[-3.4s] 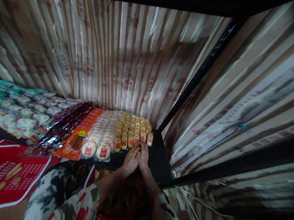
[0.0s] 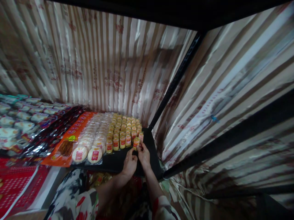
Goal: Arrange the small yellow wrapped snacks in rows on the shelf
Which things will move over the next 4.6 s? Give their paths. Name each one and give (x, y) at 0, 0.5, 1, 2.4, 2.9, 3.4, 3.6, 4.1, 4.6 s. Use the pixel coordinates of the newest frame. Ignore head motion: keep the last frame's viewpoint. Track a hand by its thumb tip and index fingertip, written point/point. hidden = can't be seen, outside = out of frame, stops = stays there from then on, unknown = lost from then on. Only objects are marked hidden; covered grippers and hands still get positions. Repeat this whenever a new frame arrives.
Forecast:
small yellow wrapped snack with red label: (136, 144) (135, 139) stops
small yellow wrapped snack with red label: hidden hidden hidden hidden hidden (116, 188) (122, 181) (129, 167) (124, 164)

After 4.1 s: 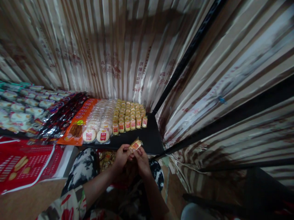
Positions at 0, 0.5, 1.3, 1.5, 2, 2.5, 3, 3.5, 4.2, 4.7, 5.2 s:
small yellow wrapped snack with red label: (135, 146) (131, 143) (130, 129) stops
small yellow wrapped snack with red label: hidden hidden hidden hidden hidden hidden hidden (118, 164) (135, 140) (135, 127) (134, 127)
left hand: (133, 148)/(130, 147) (129, 144)/(133, 140) (126, 142)/(130, 134) (126, 142)/(130, 134) (119, 156)/(123, 155) (109, 176)/(111, 178) (110, 169)/(114, 168) (115, 161)/(118, 155) (131, 139)/(132, 132) stops
right hand: (134, 149)/(133, 146) (133, 146)/(132, 138) (131, 131)/(132, 126) (131, 131)/(132, 127) (131, 133)/(133, 127) (115, 174)/(111, 172) (116, 176)/(112, 170) (121, 167)/(119, 163) (137, 143)/(136, 139) (137, 129)/(136, 127) (136, 129)/(137, 129)

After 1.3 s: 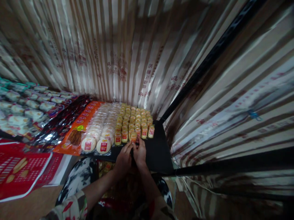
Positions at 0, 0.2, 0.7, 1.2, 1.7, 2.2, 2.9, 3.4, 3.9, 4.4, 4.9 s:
small yellow wrapped snack with red label: hidden hidden hidden hidden hidden (118, 182) (139, 155) (139, 138) stops
left hand: (129, 155)/(133, 145) (128, 155)/(133, 146) (119, 172)/(124, 170) (107, 193)/(110, 195) (109, 186)/(113, 185) (115, 178)/(119, 171) (135, 154)/(136, 144) (133, 154)/(139, 145) (132, 152)/(137, 144) (123, 174)/(128, 174) (107, 190)/(113, 182)
right hand: (135, 142)/(136, 136) (135, 143)/(136, 138) (134, 145)/(137, 138) (114, 191)/(109, 189) (115, 194)/(111, 187) (121, 186)/(119, 180) (141, 159)/(141, 153) (141, 141)/(141, 137) (140, 140)/(141, 139) (139, 154)/(140, 149) (115, 184)/(112, 180)

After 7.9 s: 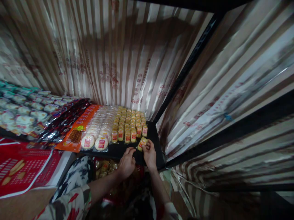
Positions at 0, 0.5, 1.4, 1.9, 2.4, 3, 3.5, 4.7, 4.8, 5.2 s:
small yellow wrapped snack with red label: (143, 144) (140, 137) stops
small yellow wrapped snack with red label: hidden hidden hidden hidden hidden hidden (114, 172) (129, 164) (132, 161) (146, 143)
left hand: (132, 159)/(136, 150) (136, 153)/(140, 145) (134, 150)/(137, 143) (133, 155)/(139, 150) (106, 178)/(110, 174) (101, 181)/(107, 172) (107, 176)/(111, 169) (126, 166)/(124, 166) (129, 164)/(128, 163) (137, 155)/(143, 150)
right hand: (143, 145)/(147, 140) (142, 136)/(143, 133) (139, 137)/(140, 135) (141, 139)/(140, 137) (123, 165)/(122, 162) unknown

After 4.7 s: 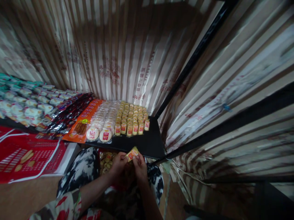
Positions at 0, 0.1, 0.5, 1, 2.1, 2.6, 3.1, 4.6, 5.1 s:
small yellow wrapped snack with red label: (132, 155) (135, 152) (148, 136) (147, 128) stops
small yellow wrapped snack with red label: hidden hidden hidden hidden hidden hidden hidden (121, 159) (130, 156)
left hand: (130, 156)/(127, 156) (132, 154)/(131, 154) (140, 147)/(145, 142) (141, 142)/(144, 134) (142, 142)/(145, 135) (114, 172)/(120, 168) (106, 157)/(109, 153) (120, 155)/(119, 160) (128, 159)/(127, 156)
right hand: (134, 156)/(134, 150) (137, 154)/(138, 148) (151, 137)/(152, 133) (149, 127)/(149, 124) (147, 127)/(152, 124) (123, 162)/(121, 159) (122, 170)/(120, 166) (127, 160)/(125, 159) (134, 157)/(133, 153)

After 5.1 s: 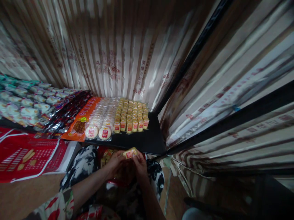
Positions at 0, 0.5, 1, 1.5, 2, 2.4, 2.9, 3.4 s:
small yellow wrapped snack with red label: (130, 153) (147, 140) (147, 128) (145, 127) stops
left hand: (127, 157)/(127, 154) (135, 148)/(139, 142) (138, 144)/(143, 135) (138, 143)/(143, 136) (141, 139)/(148, 131) (143, 138)/(147, 131) (142, 139)/(148, 131) (145, 139)/(148, 130)
right hand: (134, 154)/(132, 150) (148, 141)/(147, 139) (148, 127)/(149, 123) (146, 128)/(147, 123) (151, 127)/(152, 121) (151, 117)/(149, 115) (154, 112)/(148, 109) unknown

